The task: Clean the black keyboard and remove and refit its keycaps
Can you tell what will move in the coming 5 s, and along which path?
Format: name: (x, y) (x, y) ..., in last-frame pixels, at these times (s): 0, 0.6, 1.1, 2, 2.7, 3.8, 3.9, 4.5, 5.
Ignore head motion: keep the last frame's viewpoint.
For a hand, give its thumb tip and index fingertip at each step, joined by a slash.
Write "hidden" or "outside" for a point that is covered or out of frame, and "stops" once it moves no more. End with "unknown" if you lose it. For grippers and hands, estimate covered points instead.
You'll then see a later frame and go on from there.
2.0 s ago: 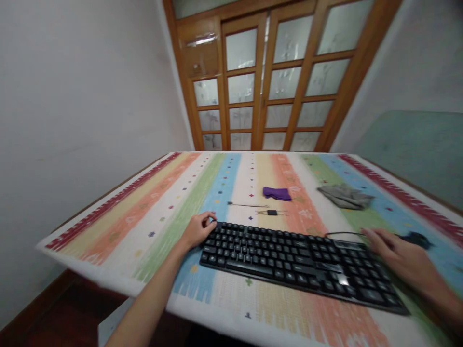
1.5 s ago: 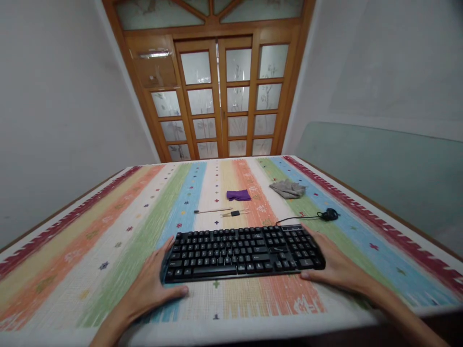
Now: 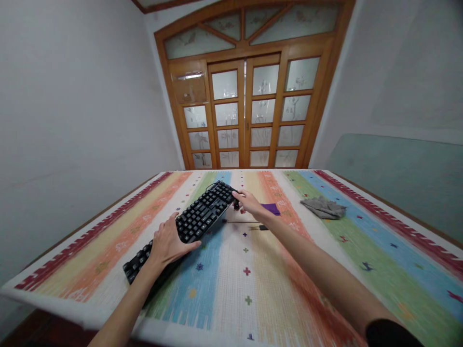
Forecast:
black wired keyboard: (190, 226) (168, 223) (173, 225) stops
gray cloth: (323, 207) (323, 207) (323, 207) (256, 201) (224, 196) stops
purple cloth: (271, 209) (271, 209) (271, 209) (243, 208) (209, 201) stops
thin cleaning brush: (240, 222) (240, 222) (240, 222) (231, 225) hidden (221, 208) stops
black keycap puller: (262, 227) (262, 227) (262, 227) (257, 221) (220, 208) (227, 209) stops
left hand: (196, 241)/(177, 213) (185, 223)/(161, 215) (199, 218)/(187, 204) (256, 224)/(253, 224) (215, 212)/(221, 210) (253, 245)/(253, 229) (254, 245)/(254, 230) (255, 249)/(255, 232) (255, 248)/(256, 232)
right hand: (232, 193)/(233, 198) (201, 210)/(200, 207) (289, 205)/(286, 198) (254, 209)/(254, 202) (237, 203)/(236, 198) (283, 248)/(277, 234) (279, 248)/(274, 233) stops

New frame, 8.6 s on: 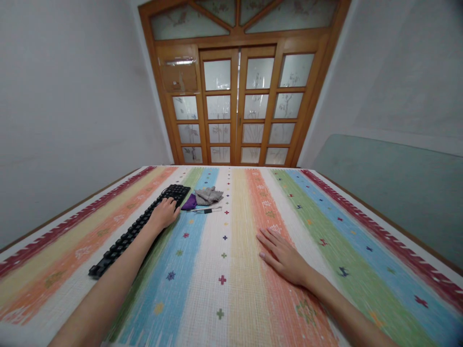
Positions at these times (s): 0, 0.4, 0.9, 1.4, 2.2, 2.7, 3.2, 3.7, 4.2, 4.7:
black wired keyboard: (148, 226) (148, 226) (147, 226) (143, 216) (239, 241) (242, 241) (238, 240) (236, 244) stops
left hand: (179, 208)/(177, 207) (175, 214)/(158, 203) (173, 215)/(153, 201) (169, 211)/(154, 187) (238, 266)/(256, 223) (237, 258)/(240, 216) unknown

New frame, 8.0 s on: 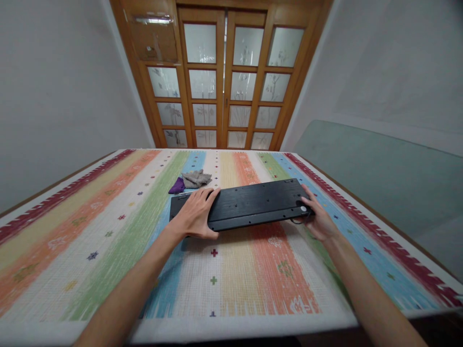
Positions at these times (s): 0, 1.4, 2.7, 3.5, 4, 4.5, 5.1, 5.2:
black wired keyboard: (239, 207) (236, 210) (236, 208) (241, 209) (239, 212) (242, 205) (248, 214) (248, 214)
left hand: (215, 234)/(221, 190) (215, 235)/(219, 187) (212, 236)/(217, 187) (215, 241)/(218, 200) (212, 244)/(217, 206) (204, 235)/(209, 198) (209, 240)/(217, 203) (209, 240)/(220, 207)
right hand: (299, 199)/(299, 186) (246, 225)/(246, 199) (293, 217)/(289, 204) (295, 213)/(302, 200) (295, 213)/(301, 201) unknown

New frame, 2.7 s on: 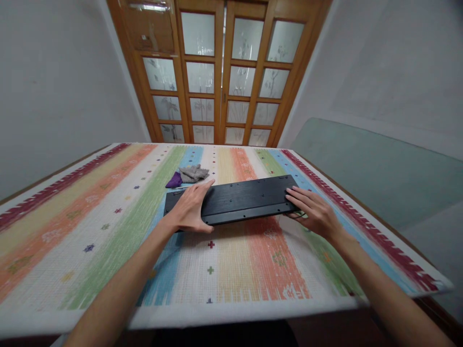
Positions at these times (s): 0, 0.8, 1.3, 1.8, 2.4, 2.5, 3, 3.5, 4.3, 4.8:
black wired keyboard: (233, 201) (238, 203) (236, 206) (238, 199) (243, 208) (244, 208) (251, 206) (240, 197) (230, 201) (223, 209)
left hand: (209, 229)/(215, 181) (212, 233)/(215, 194) (210, 236)/(214, 200) (201, 228)/(207, 192) (206, 232)/(214, 197) (207, 232)/(217, 201) (184, 233)/(199, 200) (168, 200)/(168, 201) (170, 185)/(174, 191) (170, 199)/(174, 204)
right hand: (288, 211)/(284, 198) (290, 206)/(297, 194) (290, 207)/(296, 195) unknown

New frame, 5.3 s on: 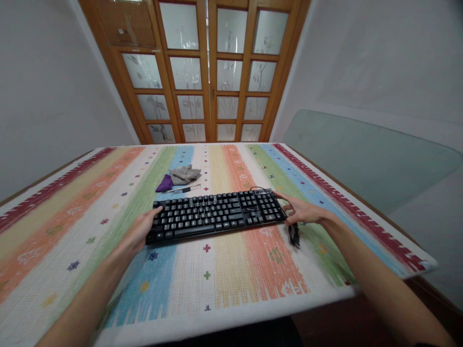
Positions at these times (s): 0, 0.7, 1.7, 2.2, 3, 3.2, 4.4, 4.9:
black wired keyboard: (217, 214) (218, 219) (227, 218) stops
thin cleaning brush: (179, 189) (179, 189) (179, 189) (179, 189) (181, 188) (181, 183) (169, 197) (171, 206)
right hand: (286, 223)/(267, 192) (282, 203)/(266, 192) (271, 192)/(269, 196) (275, 191)/(269, 194) (277, 189)/(270, 196) (274, 185)/(266, 188) (186, 194)/(191, 203) (188, 201)/(191, 207)

